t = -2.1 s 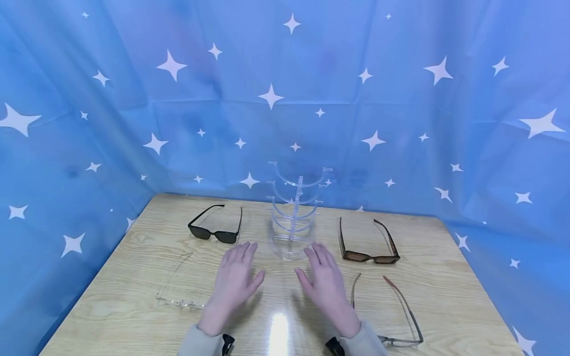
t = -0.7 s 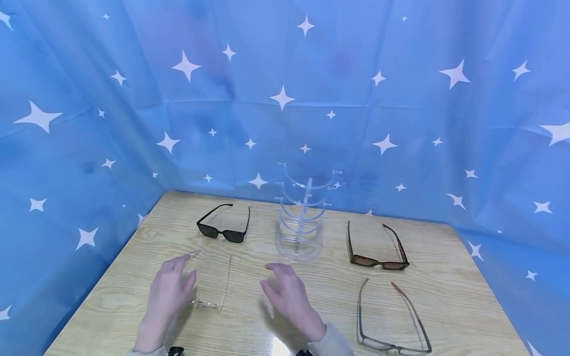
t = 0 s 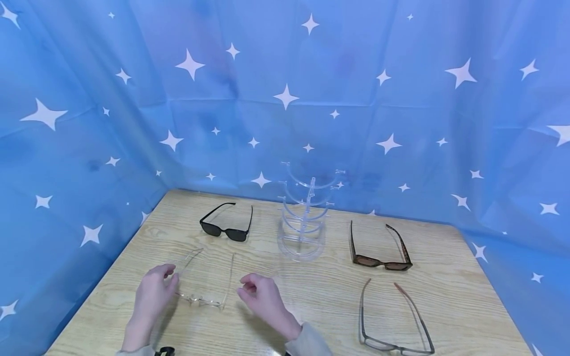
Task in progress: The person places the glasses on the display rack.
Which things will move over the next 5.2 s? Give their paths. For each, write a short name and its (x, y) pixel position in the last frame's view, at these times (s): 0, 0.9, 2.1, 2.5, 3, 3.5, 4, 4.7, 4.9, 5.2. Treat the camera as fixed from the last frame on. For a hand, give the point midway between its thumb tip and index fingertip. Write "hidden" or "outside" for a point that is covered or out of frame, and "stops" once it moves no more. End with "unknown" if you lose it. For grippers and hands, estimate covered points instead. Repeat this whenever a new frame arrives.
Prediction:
clear rimless glasses with thin gold arms: (198, 300) (197, 298) (219, 303) (231, 302) (252, 300) (269, 295) (282, 288) (295, 276) (298, 269) (299, 260)
left hand: (181, 272) (180, 277) (198, 281) (211, 279) (231, 278) (248, 274) (262, 268) (275, 256) (278, 250) (280, 242)
right hand: (246, 287) (233, 294) (255, 295) (269, 293) (289, 291) (306, 287) (319, 283) (330, 270) (331, 264) (332, 255)

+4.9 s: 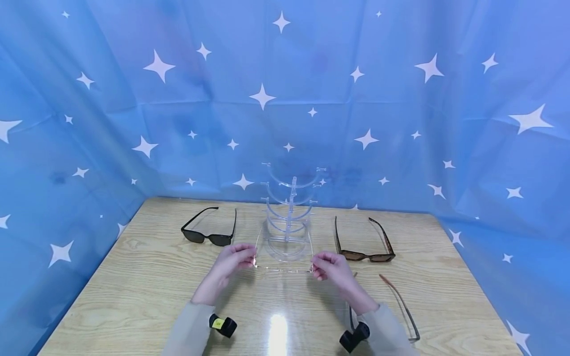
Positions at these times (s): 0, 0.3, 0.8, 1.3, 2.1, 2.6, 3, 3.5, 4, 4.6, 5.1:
clear rimless glasses with thin gold arms: (283, 270) (285, 260) (286, 250) (286, 239) stops
left hand: (264, 252) (265, 244) (267, 234) (269, 224) (270, 221) (270, 221) (270, 222) (270, 224) (270, 225) (264, 224) (255, 226)
right hand: (318, 262) (318, 253) (319, 241) (318, 232) (317, 228) (318, 228) (317, 228) (318, 229) (322, 228) (316, 229) (306, 230)

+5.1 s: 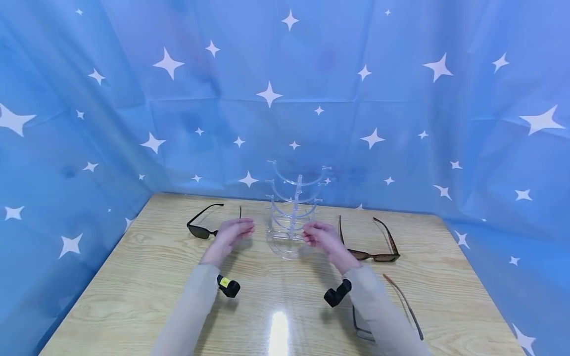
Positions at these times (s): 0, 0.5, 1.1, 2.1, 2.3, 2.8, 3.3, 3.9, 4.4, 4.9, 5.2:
black sunglasses: (211, 232) (211, 232) (211, 232) (211, 232) (211, 232) (210, 232) (209, 235) (203, 240) (202, 249) (207, 261) (211, 265)
left hand: (260, 223) (248, 226) (221, 231) (190, 230) (190, 228) (195, 221) (198, 221) (190, 224) (186, 233) (188, 246) (194, 249)
right hand: (310, 228) (297, 230) (284, 232) (254, 234) (250, 235) (243, 234) (241, 236) (235, 241) (236, 249) (244, 258) (249, 262)

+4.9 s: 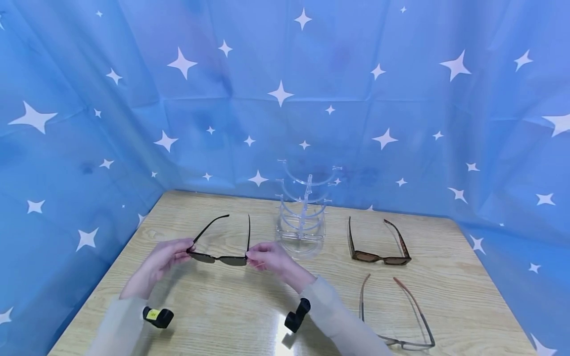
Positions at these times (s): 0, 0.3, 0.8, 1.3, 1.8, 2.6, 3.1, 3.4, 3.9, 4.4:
black sunglasses: (217, 259) (221, 263) (235, 270) (254, 269) (273, 268) (291, 258) (295, 247) (297, 239) (299, 227) (302, 218)
left hand: (198, 243) (204, 246) (218, 251) (235, 251) (251, 250) (269, 241) (273, 230) (275, 224) (279, 214) (281, 207)
right hand: (253, 257) (258, 261) (273, 268) (294, 267) (311, 266) (329, 259) (332, 243) (334, 234) (336, 221) (338, 213)

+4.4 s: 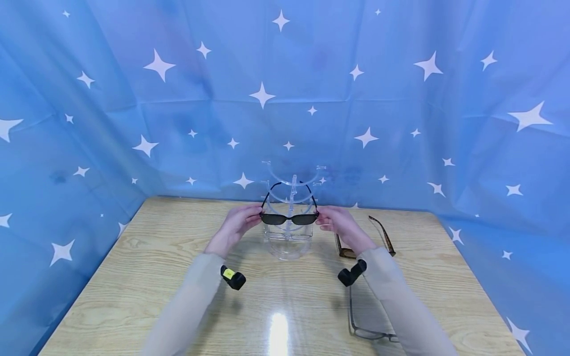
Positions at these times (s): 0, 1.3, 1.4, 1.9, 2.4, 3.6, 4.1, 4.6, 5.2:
left hand: (267, 208) (269, 208) (269, 208) (270, 208) (269, 209) (263, 218) (265, 228) (272, 240) (285, 250)
right hand: (324, 212) (324, 214) (324, 214) (324, 214) (324, 214) (326, 224) (325, 236) (324, 248) (328, 259)

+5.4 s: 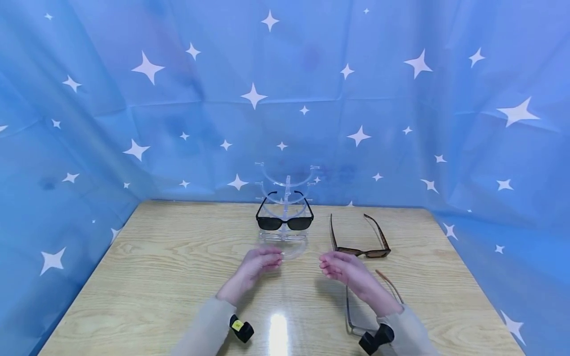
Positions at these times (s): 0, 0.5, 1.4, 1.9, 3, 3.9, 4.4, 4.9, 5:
gray-framed glasses with brown arm tips: (372, 331) (372, 331) (372, 331) (372, 331) (383, 330) (374, 321) (355, 308) (338, 300) (334, 299)
left hand: (287, 256) (304, 263) (333, 286) (345, 299) (358, 312) (348, 302) (333, 292) (317, 285) (313, 283)
right hand: (328, 260) (345, 267) (384, 278) (404, 283) (412, 305) (406, 299) (391, 288) (376, 277) (373, 274)

